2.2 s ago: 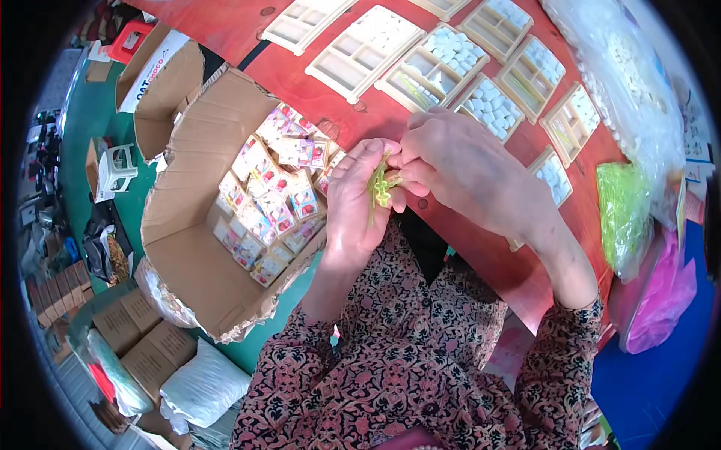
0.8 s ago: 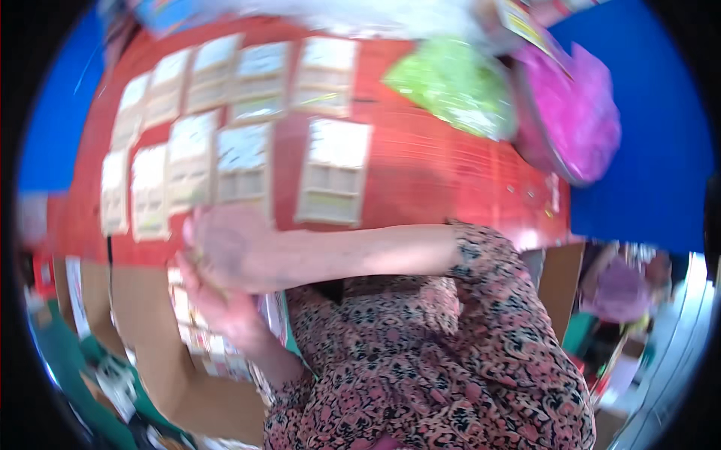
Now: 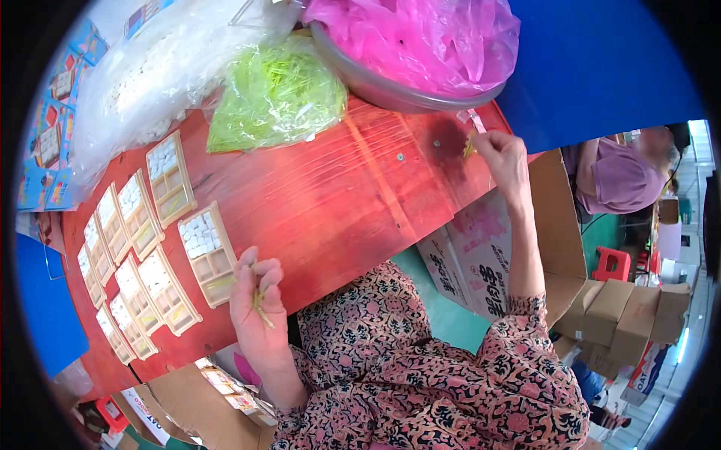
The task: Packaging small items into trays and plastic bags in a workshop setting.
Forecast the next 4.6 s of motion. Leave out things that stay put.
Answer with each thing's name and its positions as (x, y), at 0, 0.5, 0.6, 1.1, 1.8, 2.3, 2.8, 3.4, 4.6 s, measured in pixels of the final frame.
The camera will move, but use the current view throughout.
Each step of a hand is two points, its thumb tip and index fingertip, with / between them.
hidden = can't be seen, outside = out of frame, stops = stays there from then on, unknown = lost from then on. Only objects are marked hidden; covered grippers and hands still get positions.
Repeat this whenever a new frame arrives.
bunch of yellow-green plastic sticks: (260, 304) (295, 272) (293, 275) (264, 306) (202, 375) (183, 391) (174, 386) hidden hidden
yellow-green plastic stick: hidden hidden hidden (284, 273) (143, 349) stops
yellow-green plastic stick: hidden hidden hidden hidden hidden hidden (132, 373) (132, 373) (140, 355)
left hand: (237, 276)/(249, 249) (284, 247)/(300, 217) (285, 254)/(295, 222) (257, 287)/(266, 261) (193, 375)/(191, 359) (175, 390)/(169, 377) (164, 382)/(160, 372) (142, 386)/(141, 378) (173, 379)/(167, 375)
right hand: (477, 138)/(478, 144) (349, 212)/(345, 204) (318, 223)/(315, 215) (265, 258)/(270, 260) (122, 336)/(127, 332) (112, 348)/(112, 348) (153, 384)/(155, 377) (73, 297)/(74, 292) (165, 378)/(163, 374)

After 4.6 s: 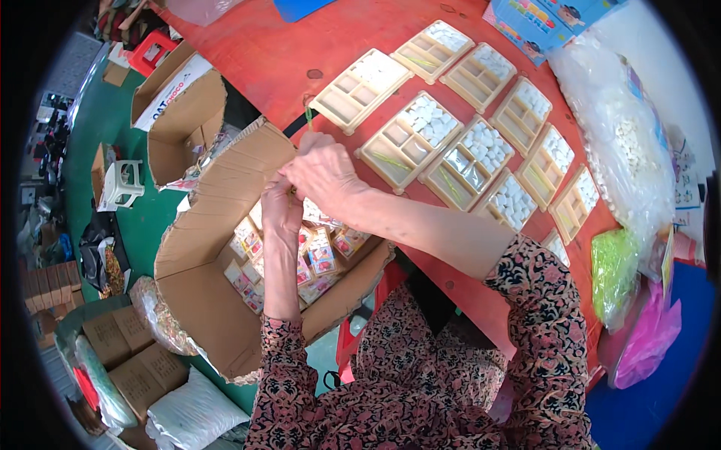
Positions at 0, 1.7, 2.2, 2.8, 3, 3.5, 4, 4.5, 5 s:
bunch of yellow-green plastic sticks: hidden (290, 203) (315, 187) (351, 194) (353, 194) (396, 188) (416, 208) (389, 208) (413, 237)
yellow-green plastic stick: (309, 116) hidden hidden (333, 111) (333, 111) (333, 111) (333, 111) (333, 111) hidden
yellow-green plastic stick: hidden hidden hidden hidden (486, 78) (468, 90) (468, 90) (468, 90) hidden
left hand: (290, 172)/(293, 162) (287, 180)/(296, 171) (309, 179)/(320, 152) (353, 186)/(362, 153) (357, 177)/(375, 150) (408, 196)/(409, 139) (422, 216)/(429, 165) (383, 187)/(401, 163) (407, 183)/(452, 189)
right hand: (308, 173)/(312, 169) (358, 107)/(359, 111) (320, 140)/(333, 141) (399, 134)/(404, 135) (490, 82)/(490, 80) (419, 161)/(415, 157) (446, 193)/(450, 188) (527, 131)/(528, 130) (442, 265)/(448, 244)

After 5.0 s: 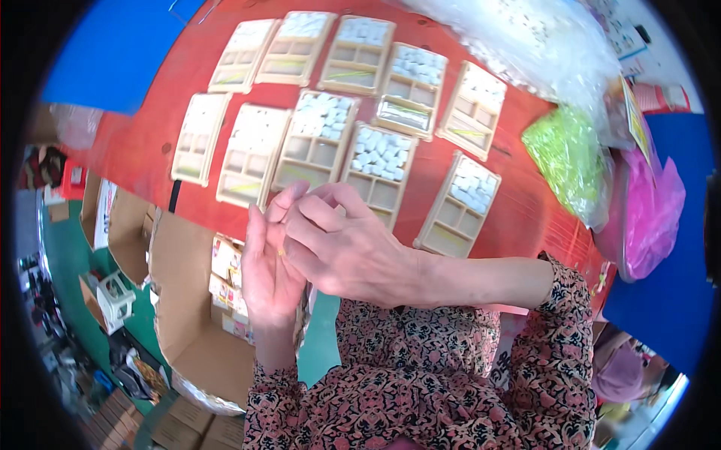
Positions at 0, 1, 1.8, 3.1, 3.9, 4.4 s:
beige compartment tray with white tiles: (458, 208) (449, 202) (479, 193) (471, 201) stops
large pink plastic bag: (650, 214) (650, 214) (650, 214) (611, 184) (642, 216) (648, 228)
left hand: (251, 207)/(299, 184) (452, 243)/(463, 211) (500, 230)/(518, 197) (596, 235)/(611, 222) (618, 253)/(620, 252) (641, 245)/(642, 238)
right hand: (315, 265)/(307, 244) (623, 216)/(618, 216) (586, 160)/(582, 155) (623, 221)/(622, 218) (642, 226)/(642, 225) (622, 230)/(620, 217)

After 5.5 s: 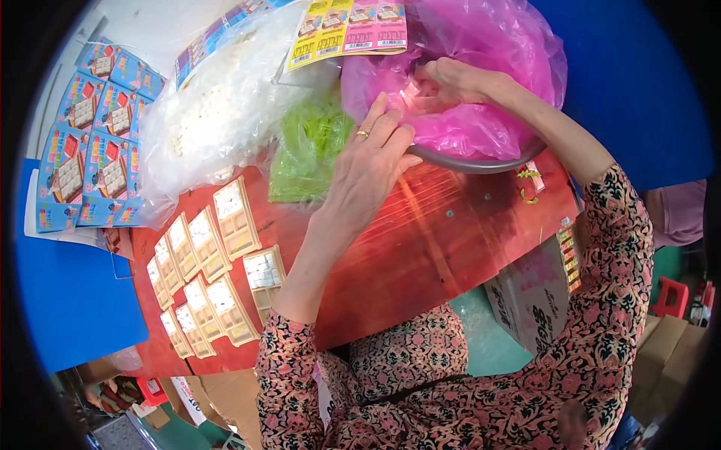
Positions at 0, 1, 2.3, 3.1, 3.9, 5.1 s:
large pink plastic bag: (462, 81) (443, 80) stops
bunch of small pink packets: (419, 92) (460, 51) (314, 265) (283, 339) (295, 310) (271, 324)
small pink packet: hidden hidden hidden (262, 245) (242, 254) hidden
left hand: (416, 160)/(409, 137) (396, 146)/(378, 99) (286, 255)/(305, 239) (265, 329)/(271, 313) (286, 291)/(285, 282) (250, 309)/(257, 297)
right hand: (419, 108)/(422, 89) (440, 30)/(429, 34) (311, 238)/(310, 237) (232, 223)/(227, 222) (226, 239)/(224, 242) (228, 283)/(237, 280)

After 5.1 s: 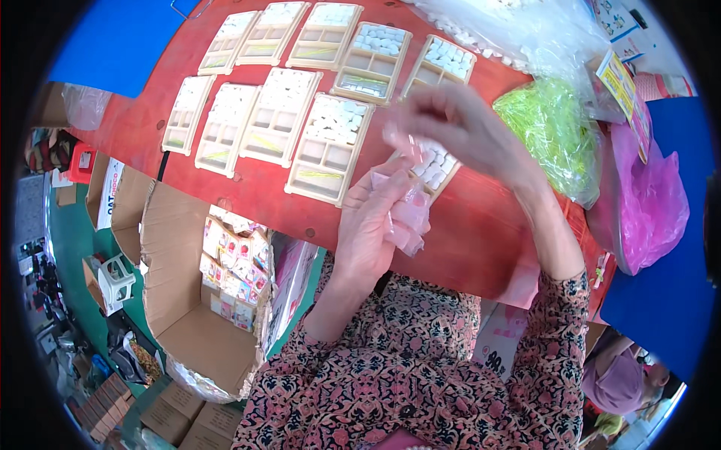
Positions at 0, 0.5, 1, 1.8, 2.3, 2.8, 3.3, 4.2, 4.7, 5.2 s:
bunch of small pink packets: (403, 211) (363, 196) (358, 196) (319, 204) (283, 186) (297, 183) (268, 208) (273, 222) (259, 225) (240, 225)
small pink packet: (403, 142) (353, 85) stops
small pink packet: hidden hidden (362, 128) (340, 162) (317, 53) stops
small pink packet: hidden hidden hidden hidden hidden hidden (287, 103) (256, 53) stops
small pink packet: hidden hidden hidden hidden hidden hidden hidden hidden (223, 93) (213, 75)
left hand: (397, 175)/(409, 168) (355, 179)/(370, 155) (352, 173)/(354, 151) (292, 161)/(310, 169) (248, 160)/(278, 144) (286, 165)/(282, 146) (257, 185)/(259, 169) (265, 211)/(263, 190) (245, 216)/(245, 196) (227, 215)/(231, 200)
right hand: (406, 123)/(409, 130) (363, 60)/(371, 54) (352, 122)/(363, 117) (322, 150)/(338, 153) (328, 32)/(338, 29) (295, 155)/(304, 156) (294, 88)/(296, 91) (257, 145)/(271, 143) (219, 77)/(223, 83) (211, 46)/(208, 44)

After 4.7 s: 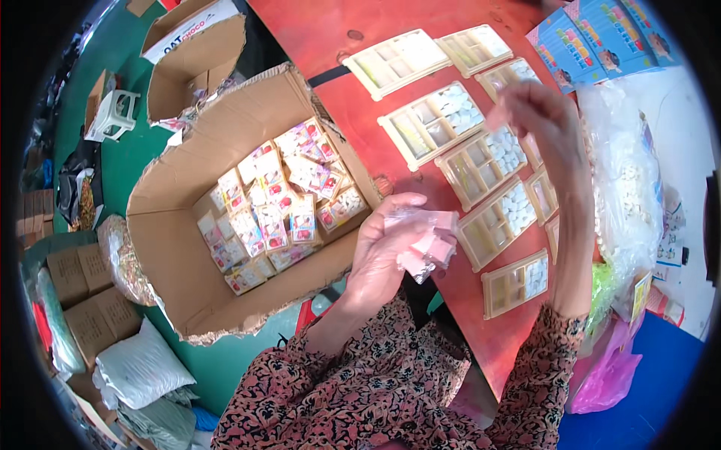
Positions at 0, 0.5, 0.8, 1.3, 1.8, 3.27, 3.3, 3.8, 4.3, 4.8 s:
bunch of small pink packets: (424, 240) (410, 226) (404, 212) (391, 213) (396, 202) (425, 245) (426, 246) (447, 252) (448, 281) (451, 269)
small pink packet: (498, 116) (474, 73) (462, 54) (462, 54) (462, 54) (462, 54) (462, 54) hidden hidden hidden
small pink packet: hidden hidden hidden (416, 70) (376, 68) stops
small pink packet: hidden hidden hidden hidden hidden (488, 173) (486, 171) (451, 164) stops
small pink packet: hidden hidden hidden hidden hidden hidden hidden hidden (512, 228) (485, 246)
left hand: (420, 223)/(424, 201) (404, 207)/(413, 194) (398, 191)/(405, 181) (372, 186)/(385, 170) (390, 193)/(390, 163) (428, 239)/(428, 206) (428, 240)/(428, 207) (450, 247)/(452, 217) (451, 262)/(457, 249) (456, 262)/(457, 238)
right hand: (508, 103)/(501, 106) (471, 37)/(467, 30) (450, 107)/(447, 113) (427, 69)/(442, 74) (423, 117)/(438, 130) (513, 170)/(511, 174) (510, 168)/(509, 172) (481, 203)/(482, 196) (525, 215)/(522, 213) (497, 237)/(497, 222)

